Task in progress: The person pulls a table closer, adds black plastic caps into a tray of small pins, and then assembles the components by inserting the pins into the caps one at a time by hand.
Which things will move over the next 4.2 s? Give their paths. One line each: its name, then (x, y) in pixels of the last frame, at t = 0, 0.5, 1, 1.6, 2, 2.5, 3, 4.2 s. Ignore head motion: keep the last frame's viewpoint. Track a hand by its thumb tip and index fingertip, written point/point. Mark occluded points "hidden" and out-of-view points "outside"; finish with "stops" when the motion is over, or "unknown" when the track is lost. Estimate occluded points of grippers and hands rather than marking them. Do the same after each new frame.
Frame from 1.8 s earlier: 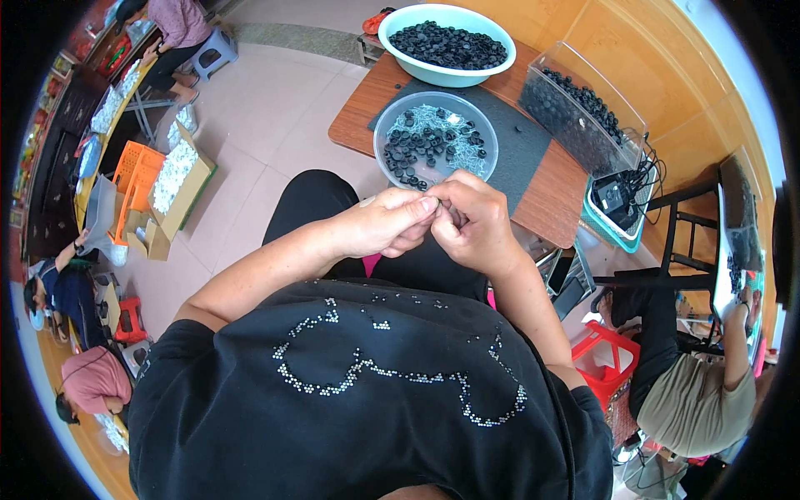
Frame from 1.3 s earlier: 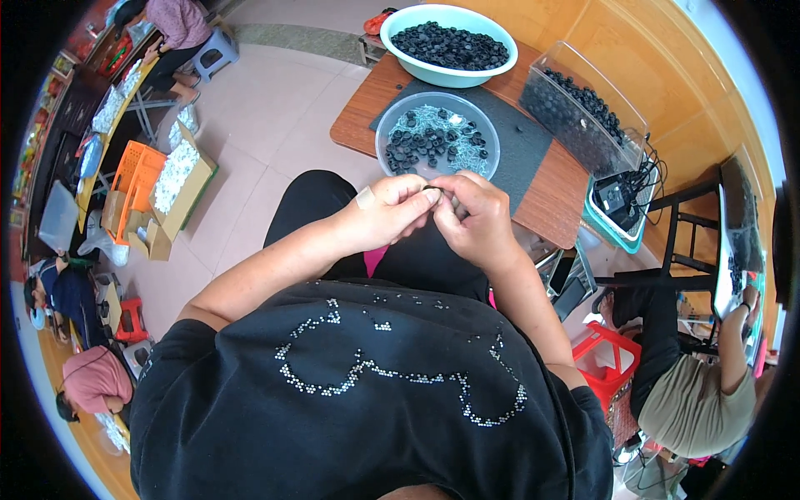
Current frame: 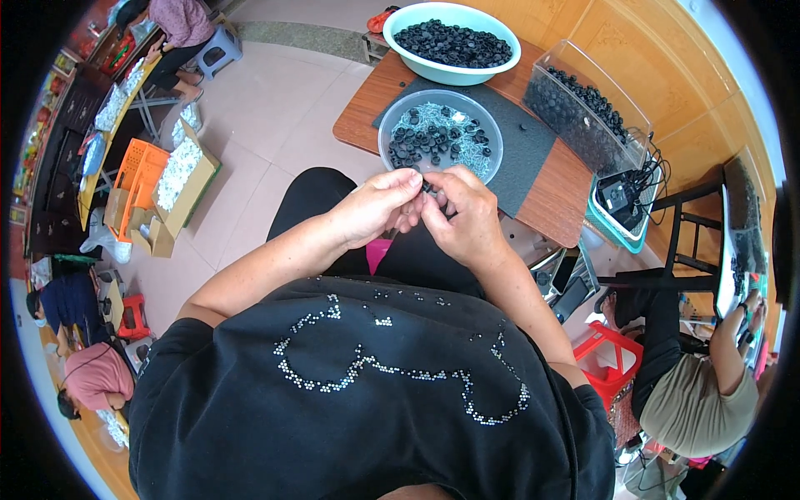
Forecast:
black plastic cap: (428, 186) (431, 190) (435, 201) (415, 173) (431, 182) stops
left hand: (419, 171)/(427, 192) (425, 176)/(431, 201) (428, 196)/(415, 222) (421, 177)/(434, 170) (432, 189)/(445, 170) (431, 190)/(442, 167) (429, 187)/(438, 164) (427, 185)/(444, 167)
right hand: (431, 196)/(433, 175) (433, 198)/(434, 178) (447, 202)/(443, 189) (450, 181)/(450, 166) (457, 175)/(454, 169) (459, 172)/(455, 167) (450, 175)/(450, 167) (437, 187)/(442, 177)

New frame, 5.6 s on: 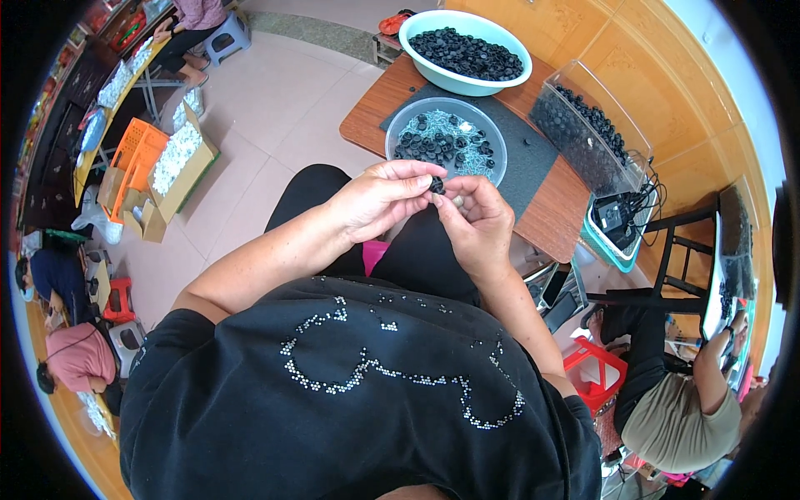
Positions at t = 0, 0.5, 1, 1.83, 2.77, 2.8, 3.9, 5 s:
right hand: (440, 195)/(449, 185) (435, 204)/(437, 176) (436, 204)/(436, 180) (440, 198)/(442, 175) (455, 191)/(468, 181) (455, 191)/(468, 182) (442, 205)/(447, 179) (439, 203)/(447, 193)

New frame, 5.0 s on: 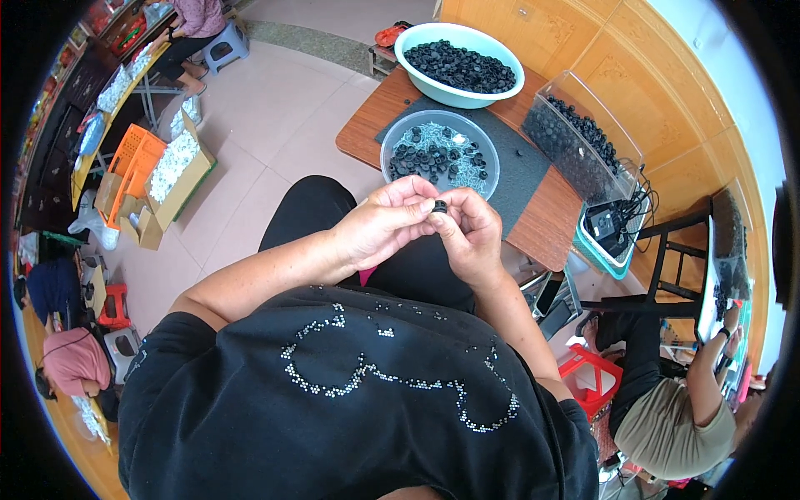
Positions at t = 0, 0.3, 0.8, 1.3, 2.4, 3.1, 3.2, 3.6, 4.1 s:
black plastic cap: (439, 206) (441, 205) (449, 198) (608, 112) hidden hidden hidden hidden hidden
black plastic cap: hidden hidden hidden hidden hidden (476, 175) (473, 174) (451, 180) hidden
left hand: (432, 197)/(438, 194) (423, 183)/(439, 190) (365, 207)/(375, 208) (369, 211)/(378, 213) (373, 215)/(382, 217) (375, 216)/(384, 217) (375, 216)/(384, 217) (415, 196)/(424, 197) (406, 173)/(411, 174)
right hand: (433, 213)/(440, 204) (436, 214)/(444, 200) (448, 204)/(456, 189) (573, 130)/(571, 128) (466, 180)/(469, 179) (487, 168)/(481, 169) (483, 168)/(477, 167) (460, 176)/(454, 169) (446, 181)/(442, 177)

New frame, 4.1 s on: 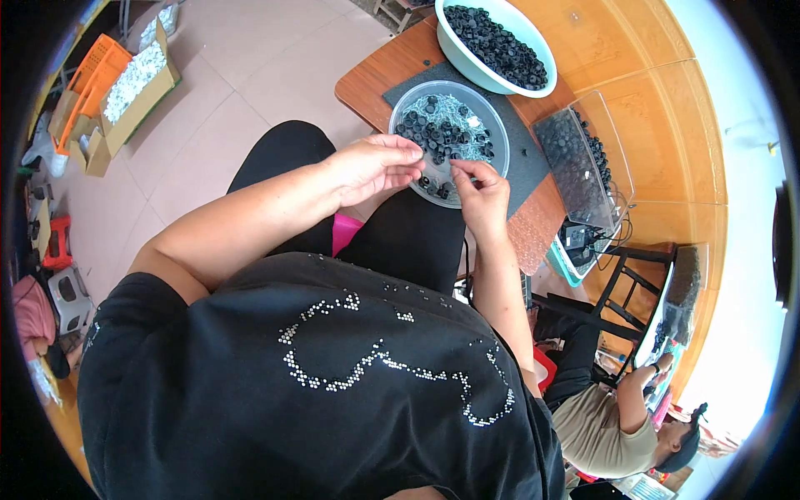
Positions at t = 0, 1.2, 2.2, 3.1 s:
black plastic cap: hidden (417, 170) (426, 182) (390, 155)
left hand: (421, 151)/(425, 153) (412, 160)/(423, 160) (421, 169)/(428, 170) (384, 148)/(393, 151)
right hand: (458, 169)/(455, 163) (445, 175)/(445, 168) (438, 180)/(439, 177) (421, 148)/(425, 134)

